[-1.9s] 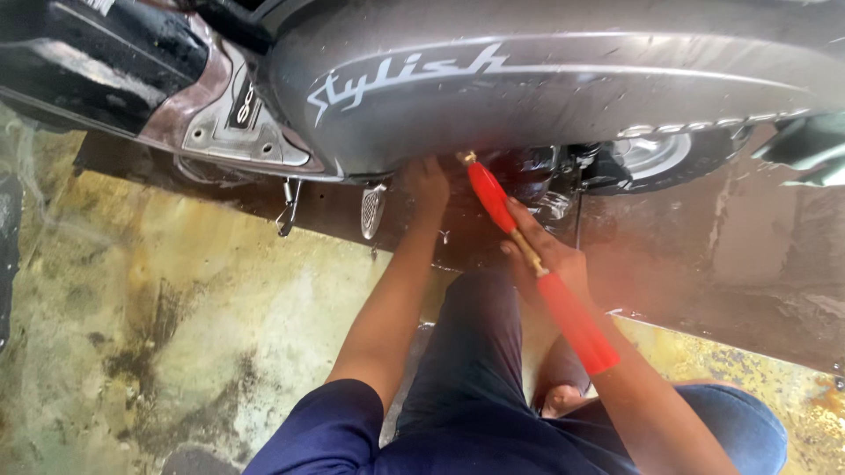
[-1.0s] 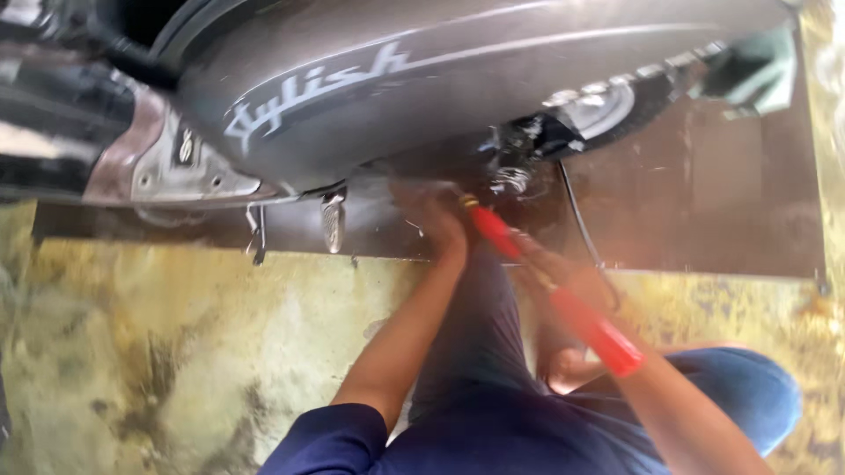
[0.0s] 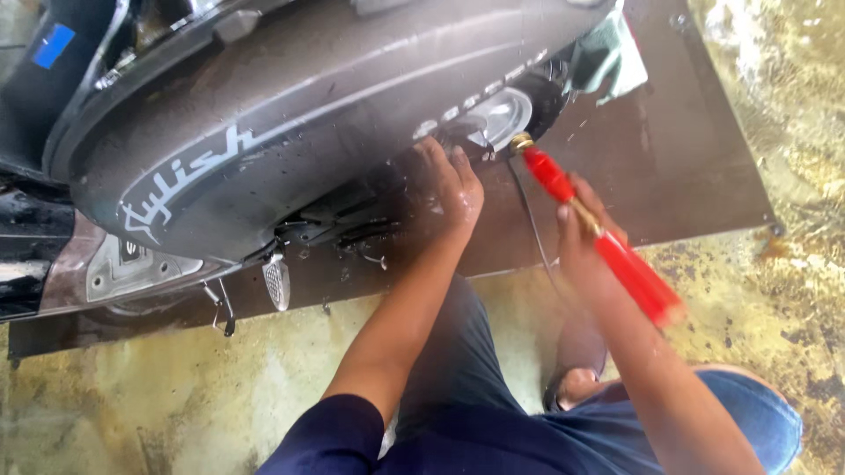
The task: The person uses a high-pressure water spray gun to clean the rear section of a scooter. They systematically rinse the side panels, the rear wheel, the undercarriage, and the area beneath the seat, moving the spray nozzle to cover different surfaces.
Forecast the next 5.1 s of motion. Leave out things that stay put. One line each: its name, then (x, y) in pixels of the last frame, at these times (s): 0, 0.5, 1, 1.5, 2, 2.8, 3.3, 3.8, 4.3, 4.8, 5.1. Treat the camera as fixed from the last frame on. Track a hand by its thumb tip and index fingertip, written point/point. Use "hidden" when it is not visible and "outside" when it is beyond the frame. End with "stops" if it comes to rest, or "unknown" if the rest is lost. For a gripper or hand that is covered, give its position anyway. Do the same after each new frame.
red spray gun with black hose: (588, 220) (581, 202) (587, 237) (560, 161) (516, 131) (517, 123) (531, 125) (514, 132) (513, 133) (510, 120) (516, 107)
left hand: (459, 148)/(423, 132) (450, 157)/(418, 140) (478, 125)/(473, 110) (461, 138)/(462, 120) (417, 168)/(429, 133) (428, 163)/(429, 133) (459, 122)/(463, 113) unknown
right hand: (562, 218)/(570, 191) (559, 200)/(566, 174) (571, 221)/(586, 184) (581, 153)/(551, 163) (538, 114)/(505, 121) (491, 78)/(472, 82) (548, 103)/(509, 95) (535, 119)/(499, 101) (500, 85)/(459, 84) (491, 70)/(464, 68) (497, 54)/(466, 50)

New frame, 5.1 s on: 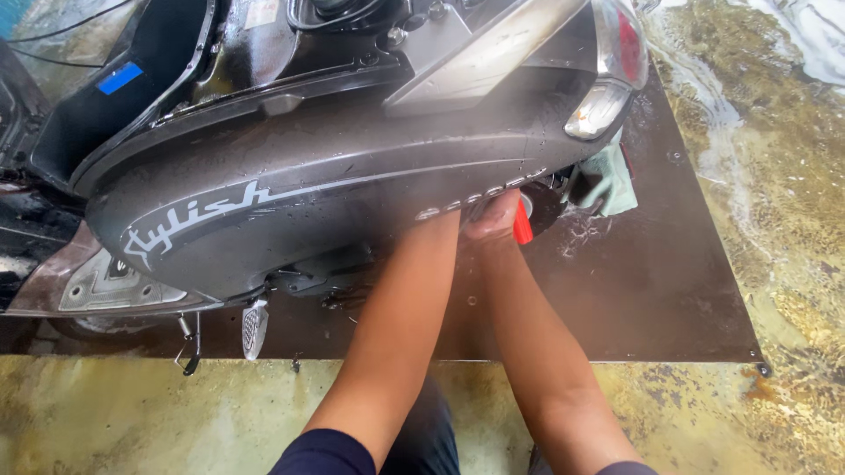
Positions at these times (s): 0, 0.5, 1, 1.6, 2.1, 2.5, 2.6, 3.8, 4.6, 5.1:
red spray gun with black hose: (516, 211) (513, 214) (528, 203) (526, 219) (523, 210) (515, 232) (515, 235) (519, 197) (528, 211) (542, 205)
right hand: (505, 163)/(478, 155) (498, 168)/(472, 161) (512, 165)/(488, 157) (527, 176)/(491, 165) (505, 164)/(471, 161) (532, 217)/(487, 199) (534, 218)/(486, 198) (491, 166)/(464, 169) (542, 210)/(518, 189) (558, 189)/(539, 176)

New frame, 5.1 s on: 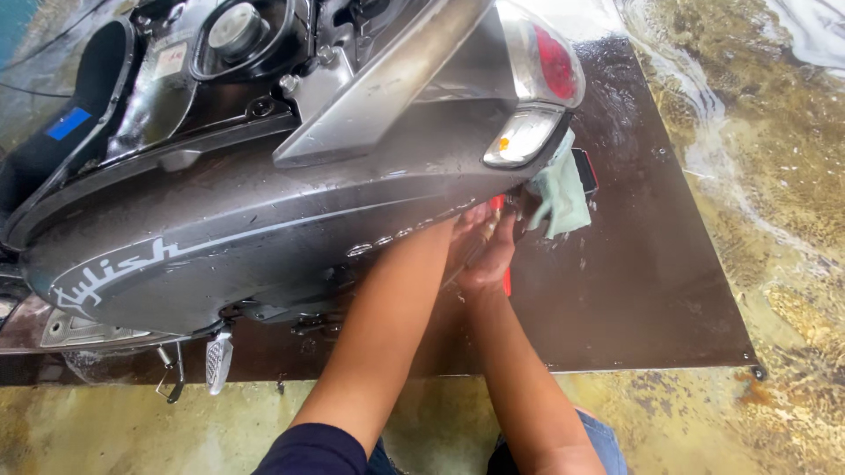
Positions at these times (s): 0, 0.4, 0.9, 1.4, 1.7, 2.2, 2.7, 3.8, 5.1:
red spray gun with black hose: (499, 227) (508, 228) (512, 251) (540, 264) (545, 278) (519, 268) (503, 258) (471, 280) (437, 287)
right hand: (515, 209)/(494, 198) (521, 214)/(499, 206) (529, 248)/(507, 224) (558, 270)/(540, 235) (563, 280)/(546, 249) (536, 270)/(512, 250) (515, 245)/(483, 227) (457, 267)/(437, 247) (414, 279)/(410, 251)

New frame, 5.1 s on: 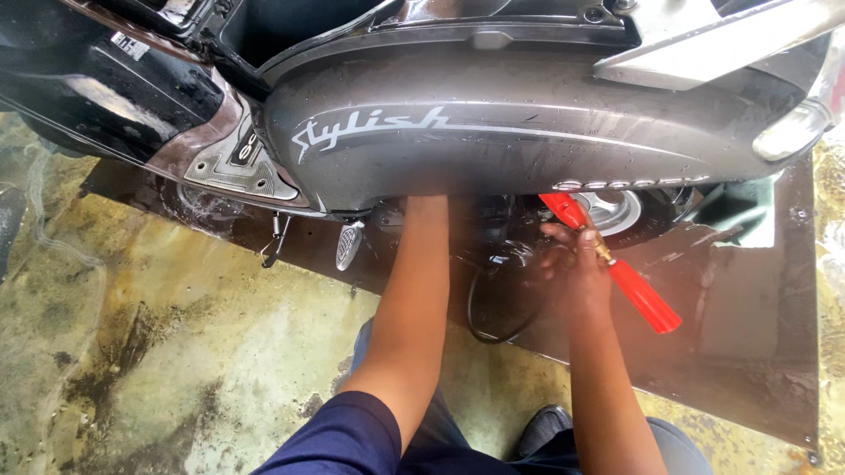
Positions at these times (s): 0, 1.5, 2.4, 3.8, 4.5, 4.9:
red spray gun with black hose: (598, 248) (510, 322) (677, 302) (613, 325) (628, 331) (650, 330)
left hand: (421, 123)/(435, 113) (420, 228)/(429, 225) (554, 230)/(551, 199) (609, 195)/(605, 171) (618, 195)/(620, 175) (587, 193)/(591, 174)
right hand: (587, 233)/(576, 207) (494, 319)/(501, 286) (646, 287)/(662, 270) (601, 309)/(625, 296) (621, 319)/(650, 302) (638, 307)/(671, 292)

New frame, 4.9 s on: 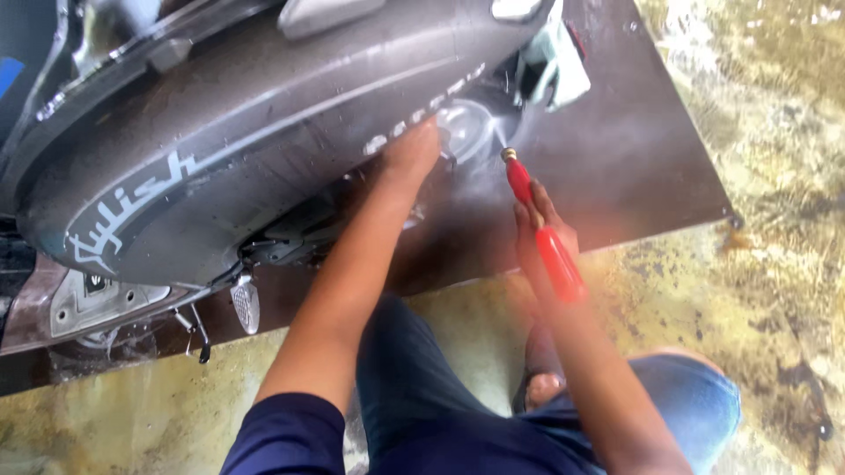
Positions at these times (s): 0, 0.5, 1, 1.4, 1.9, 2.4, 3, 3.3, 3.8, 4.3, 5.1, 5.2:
red spray gun with black hose: (536, 216) (522, 202) (542, 201) (548, 190) (565, 181) (561, 178) (556, 188) (571, 185) (554, 190) (553, 191) (555, 177) (557, 187)
left hand: (435, 118)/(430, 97) (434, 117)/(434, 102) (449, 108)/(449, 94) (446, 124)/(439, 117) (433, 131)/(429, 120) (438, 125)/(440, 115) (428, 112)/(429, 102) (442, 114)/(440, 104) (430, 114)/(429, 101) (423, 129)/(421, 108) (431, 125)/(430, 94) (440, 135)/(443, 102)
right hand: (517, 203)/(536, 174) (507, 196)/(525, 163) (523, 189)/(540, 158) (525, 190)/(539, 161) (541, 175)/(549, 150) (534, 172)/(544, 141) (533, 176)/(546, 147) (548, 170)/(560, 144) (535, 183)/(548, 155) (533, 185)/(545, 155) (532, 168)/(549, 141) (537, 184)/(553, 158)

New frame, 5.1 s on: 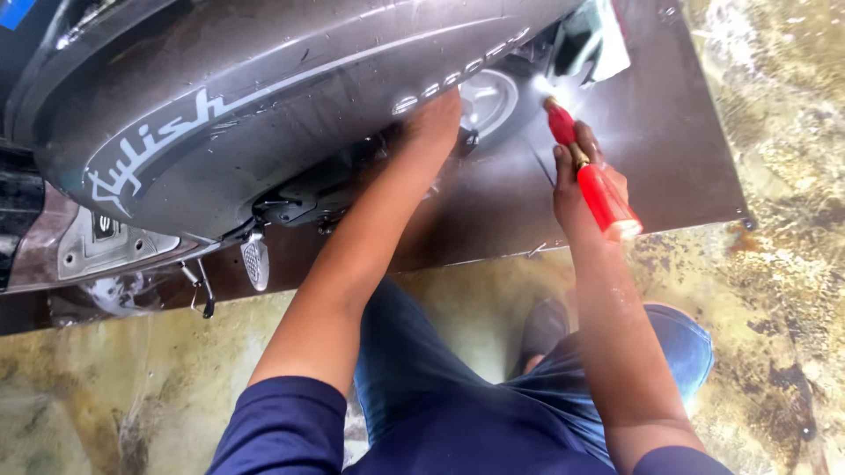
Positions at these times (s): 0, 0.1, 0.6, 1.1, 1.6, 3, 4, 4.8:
red spray gun with black hose: (578, 157) (579, 168) (589, 235) (738, 264) (743, 270) (507, 180) (538, 223) (477, 275)
left hand: (450, 97)/(453, 64) (459, 108)/(466, 73) (425, 131)/(435, 125) (444, 98)/(452, 92) (453, 77)/(460, 74) (466, 79)/(453, 70) (408, 219)/(408, 200) (356, 230)/(357, 218)
right hand: (555, 146)/(576, 119) (559, 163)/(578, 137) (553, 224)/(564, 181) (698, 253)/(692, 212) (700, 252)/(705, 214) (496, 175)/(512, 152) (511, 215)/(517, 180) (459, 268)/(453, 249)

